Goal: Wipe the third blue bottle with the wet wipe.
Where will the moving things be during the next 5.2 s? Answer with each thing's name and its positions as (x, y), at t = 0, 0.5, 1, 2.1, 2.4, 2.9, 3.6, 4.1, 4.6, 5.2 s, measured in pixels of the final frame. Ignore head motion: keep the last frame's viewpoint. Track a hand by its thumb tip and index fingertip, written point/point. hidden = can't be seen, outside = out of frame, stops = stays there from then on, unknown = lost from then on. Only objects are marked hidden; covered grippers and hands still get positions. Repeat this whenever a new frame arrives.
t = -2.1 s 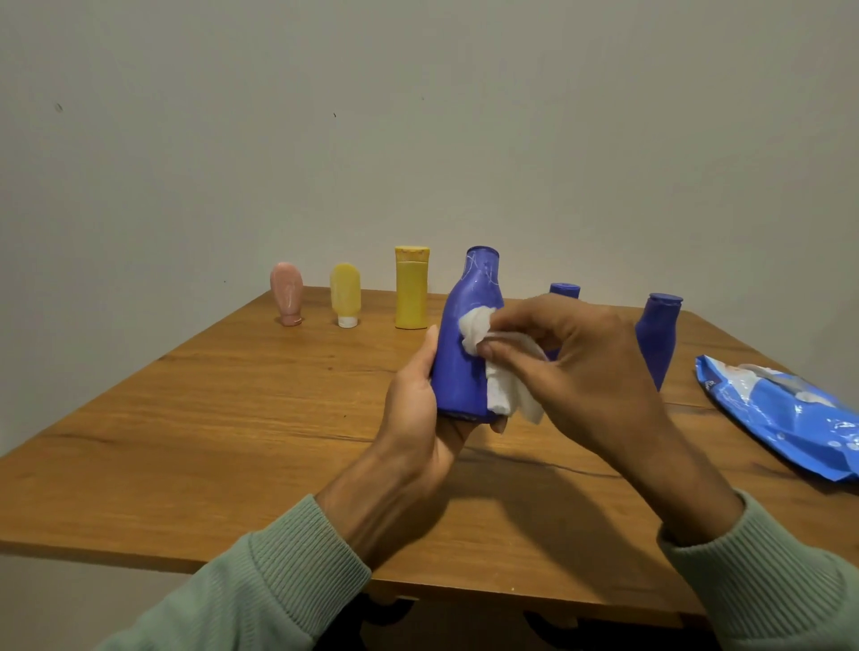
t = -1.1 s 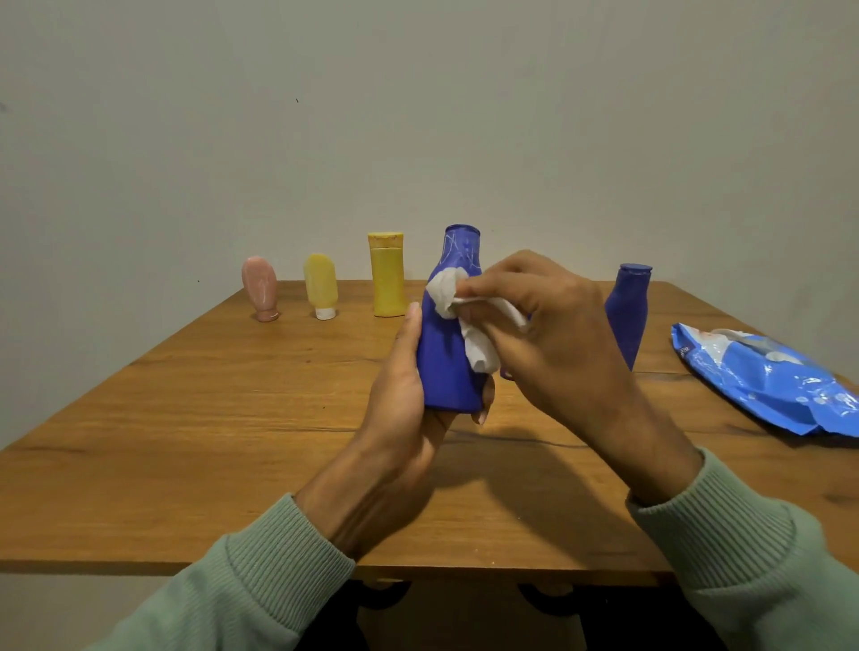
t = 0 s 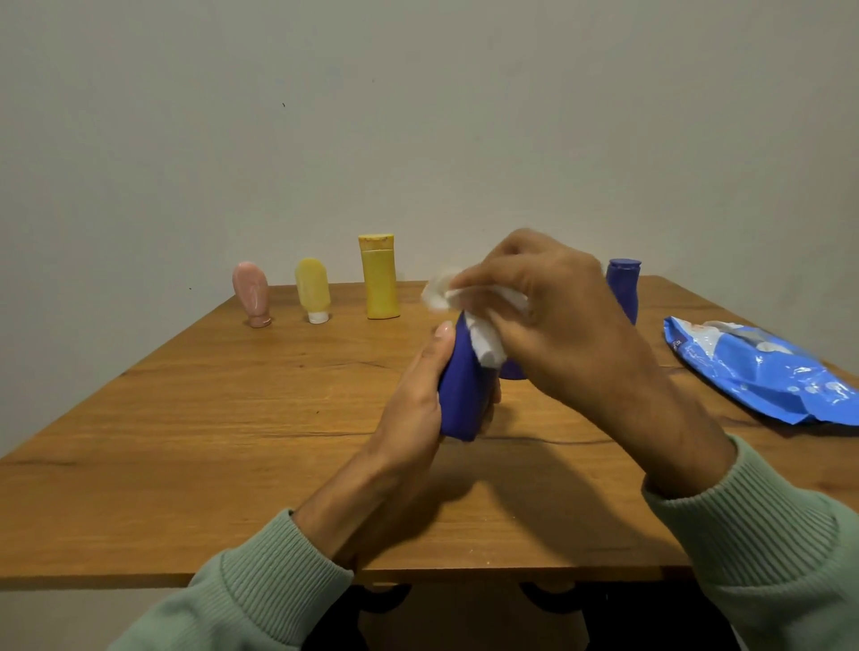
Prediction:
blue plastic bottle: (470, 352) (454, 336) (462, 335) (458, 341) (459, 338) (461, 343) (463, 339) (458, 336) (445, 329) (443, 333)
white wet wipe: (471, 310) (467, 316) (506, 261) (486, 308) (484, 296) (471, 316) (488, 276) (502, 265) (468, 310) (435, 351)
left hand: (452, 329)/(489, 347) (430, 313)/(494, 339) (440, 314)/(516, 352) (436, 313)/(505, 348) (431, 314)/(496, 344) (439, 317)/(494, 349) (437, 313)/(495, 341) (432, 312)/(505, 343) (423, 307)/(489, 336) (423, 314)/(471, 325)
right hand: (467, 296)/(447, 277) (463, 310)/(444, 292) (507, 250)/(496, 226) (479, 295)/(465, 271) (489, 285)/(473, 263) (468, 302)/(449, 283) (501, 296)/(485, 260) (515, 272)/(501, 255) (474, 321)/(459, 306) (436, 355)/(415, 340)

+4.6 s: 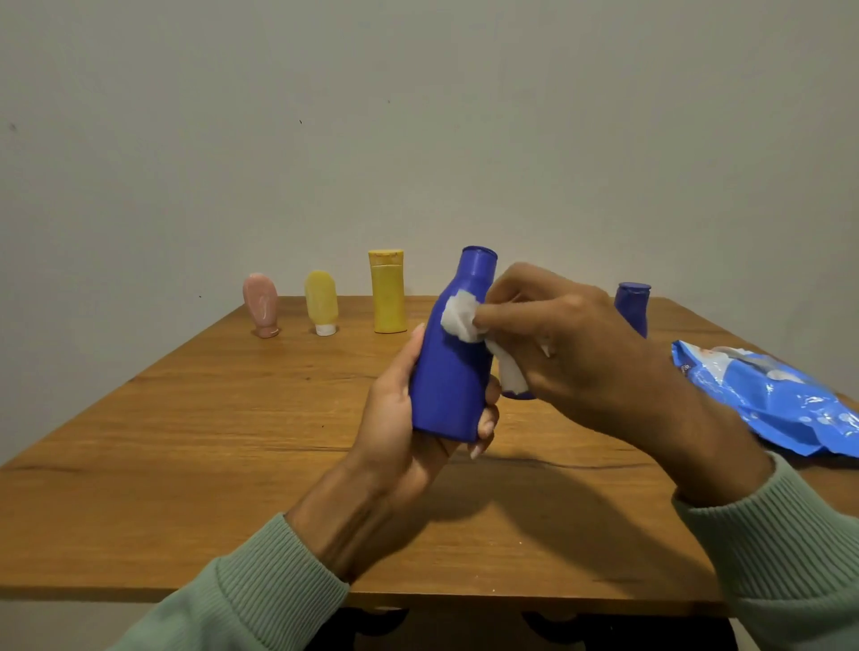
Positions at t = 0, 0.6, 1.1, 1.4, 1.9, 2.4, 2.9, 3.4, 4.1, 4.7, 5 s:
blue plastic bottle: (455, 349) (453, 353) (428, 346) (453, 355) (446, 347) (451, 345) (451, 350) (442, 348) (443, 351) (460, 361) (456, 360)
white wet wipe: (479, 332) (445, 372) (421, 390) (465, 339) (418, 397) (501, 342) (492, 347) (517, 345) (437, 397) (439, 391) (441, 434)
left hand: (434, 326)/(499, 358) (434, 334)/(480, 346) (404, 330)/(456, 343) (428, 331)/(487, 348) (423, 331)/(472, 349) (428, 322)/(483, 333) (454, 331)/(472, 329) (406, 317)/(483, 338) (387, 322)/(469, 340) (382, 319)/(485, 347) (426, 330)/(491, 350)
right hand: (485, 342)/(470, 327) (446, 376)/(425, 359) (433, 406)/(408, 391) (472, 337)/(449, 318) (424, 420)/(391, 398) (484, 324)/(458, 307) (478, 331)/(459, 311) (500, 325)/(481, 307) (437, 397)/(412, 382) (437, 387)/(406, 368) (437, 433)/(400, 420)

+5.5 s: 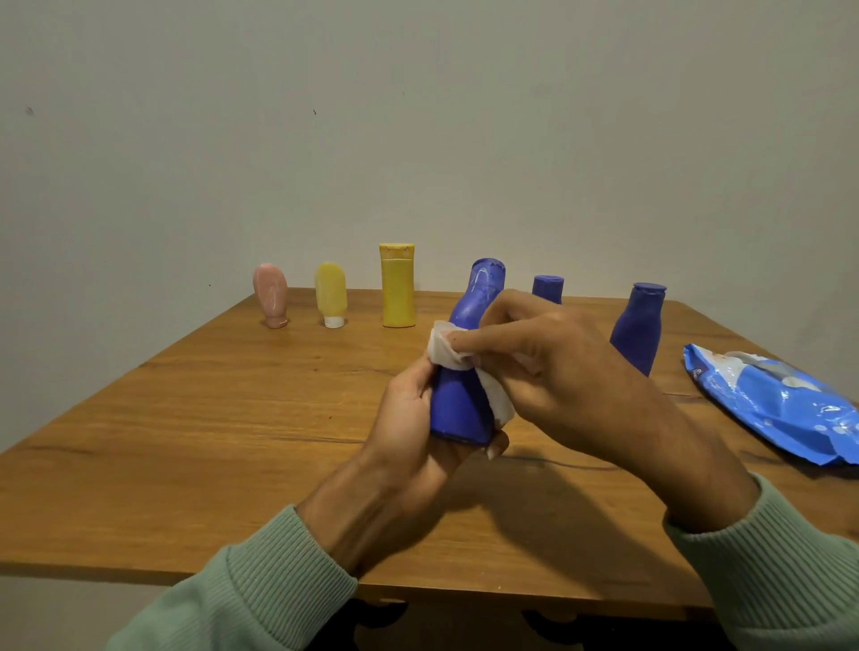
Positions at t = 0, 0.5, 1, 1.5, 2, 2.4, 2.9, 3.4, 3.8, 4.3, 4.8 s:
blue plastic bottle: (470, 357) (485, 370) (495, 376) (480, 370) (470, 357) (470, 360) (483, 368) (453, 353) (459, 352) stops
white wet wipe: (466, 361) (480, 350) (519, 300) (509, 299) (505, 297) (520, 287) (528, 302) (462, 358) (476, 381) (468, 368) (497, 335)
left hand: (449, 334)/(501, 346) (463, 328)/(521, 362) (484, 339)/(526, 365) (468, 331)/(528, 359) (451, 320)/(524, 350) (468, 328)/(552, 360) (470, 328)/(542, 361) (433, 322)/(485, 334) (440, 321)/(495, 334) (438, 316)/(497, 332) (447, 321)/(485, 343)
right hand: (470, 359)/(438, 334) (483, 348)/(456, 331) (520, 321)/(508, 291) (518, 317)/(492, 284) (519, 297)/(489, 266) (532, 285)/(508, 254) (535, 290)/(506, 268) (462, 369)/(434, 342) (476, 376)/(442, 356) (464, 368)/(436, 345) (492, 325)/(468, 303)

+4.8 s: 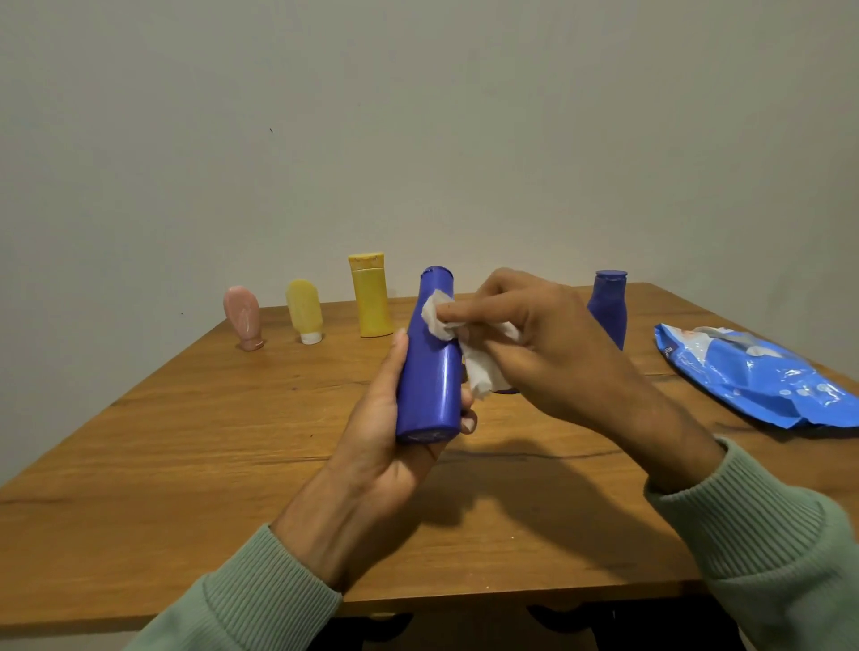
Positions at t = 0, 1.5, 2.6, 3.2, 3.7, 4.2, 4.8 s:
blue plastic bottle: (431, 358) (457, 381) (459, 385) (422, 378) (403, 368) (391, 372) (385, 376)
white wet wipe: (462, 337) (471, 333) (483, 327) (445, 419) (460, 371) (430, 370) (401, 399)
left hand: (413, 328)/(455, 345) (437, 337)/(497, 384) (423, 335)/(500, 389) (433, 344)/(463, 359) (403, 332)/(430, 350) (398, 341)/(418, 351) (405, 345)/(422, 353)
right hand: (455, 328)/(430, 308) (469, 318)/(446, 297) (480, 330)/(463, 301) (460, 429)/(429, 423) (448, 362)/(443, 344) (423, 365)/(422, 346) (403, 397)/(387, 371)

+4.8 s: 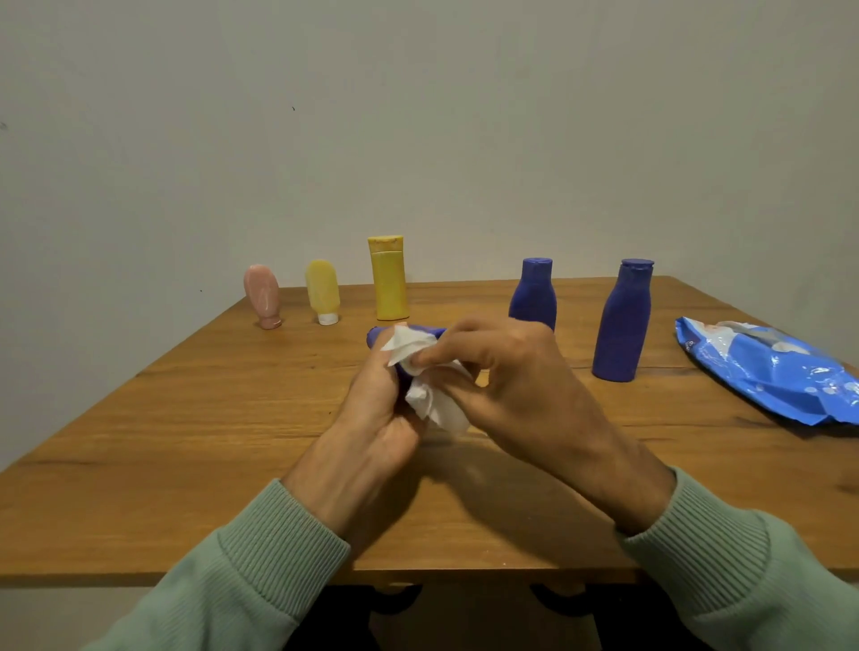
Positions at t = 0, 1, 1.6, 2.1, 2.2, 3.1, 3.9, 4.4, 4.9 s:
blue plastic bottle: (407, 356) (405, 356) (401, 357) (410, 355) (412, 352) (405, 348) (458, 333) (459, 342) (450, 355)
white wet wipe: (424, 377) (439, 359) (419, 381) (469, 337) (473, 334) (419, 386) (502, 326) (527, 332) (495, 344)
left hand: (427, 326)/(444, 335) (422, 330)/(438, 338) (410, 347)/(437, 354) (415, 327)/(427, 343) (418, 325)/(429, 342) (414, 353)/(434, 353) (492, 361)/(482, 312) (489, 362)/(475, 327) (466, 373)/(468, 328)
right hand: (426, 376)/(411, 349) (436, 357)/(433, 336) (417, 377)/(410, 355) (468, 332)/(463, 314) (471, 324)/(470, 306) (418, 387)/(406, 365) (494, 302)/(491, 287) (517, 318)/(507, 303) (490, 329)/(473, 308)

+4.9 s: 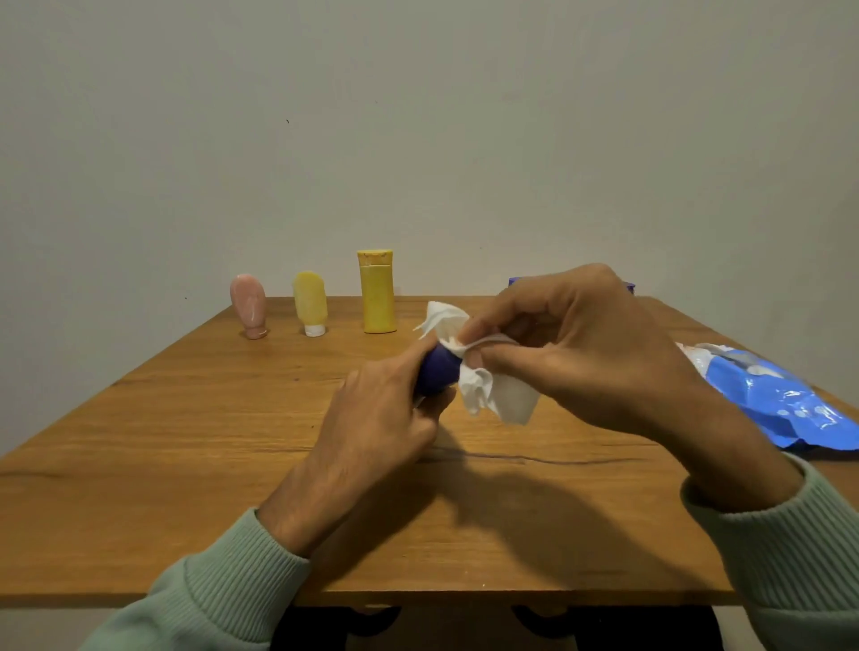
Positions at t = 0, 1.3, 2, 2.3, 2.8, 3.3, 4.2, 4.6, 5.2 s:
blue plastic bottle: (435, 372) (434, 370) (445, 366) (436, 373) (447, 391) (451, 364) (448, 388) (457, 396) (417, 356)
white wet wipe: (478, 364) (473, 344) (510, 328) (478, 358) (474, 361) (515, 358) (457, 341) (486, 326) (455, 437)
left hand: (450, 390)/(453, 345) (449, 385)/(443, 331) (453, 385)/(456, 340) (445, 386)/(448, 337) (462, 389)/(457, 344) (479, 391)/(469, 348) (482, 392)/(476, 361) (487, 401)/(486, 372) (437, 323)/(451, 359)
right hand: (474, 349)/(457, 328) (472, 333)/(455, 311) (511, 302)/(497, 282) (473, 342)/(456, 321) (457, 361)/(439, 336) (500, 345)/(488, 337) (455, 339)/(441, 312) (473, 310)/(467, 297) (440, 438)/(419, 428)

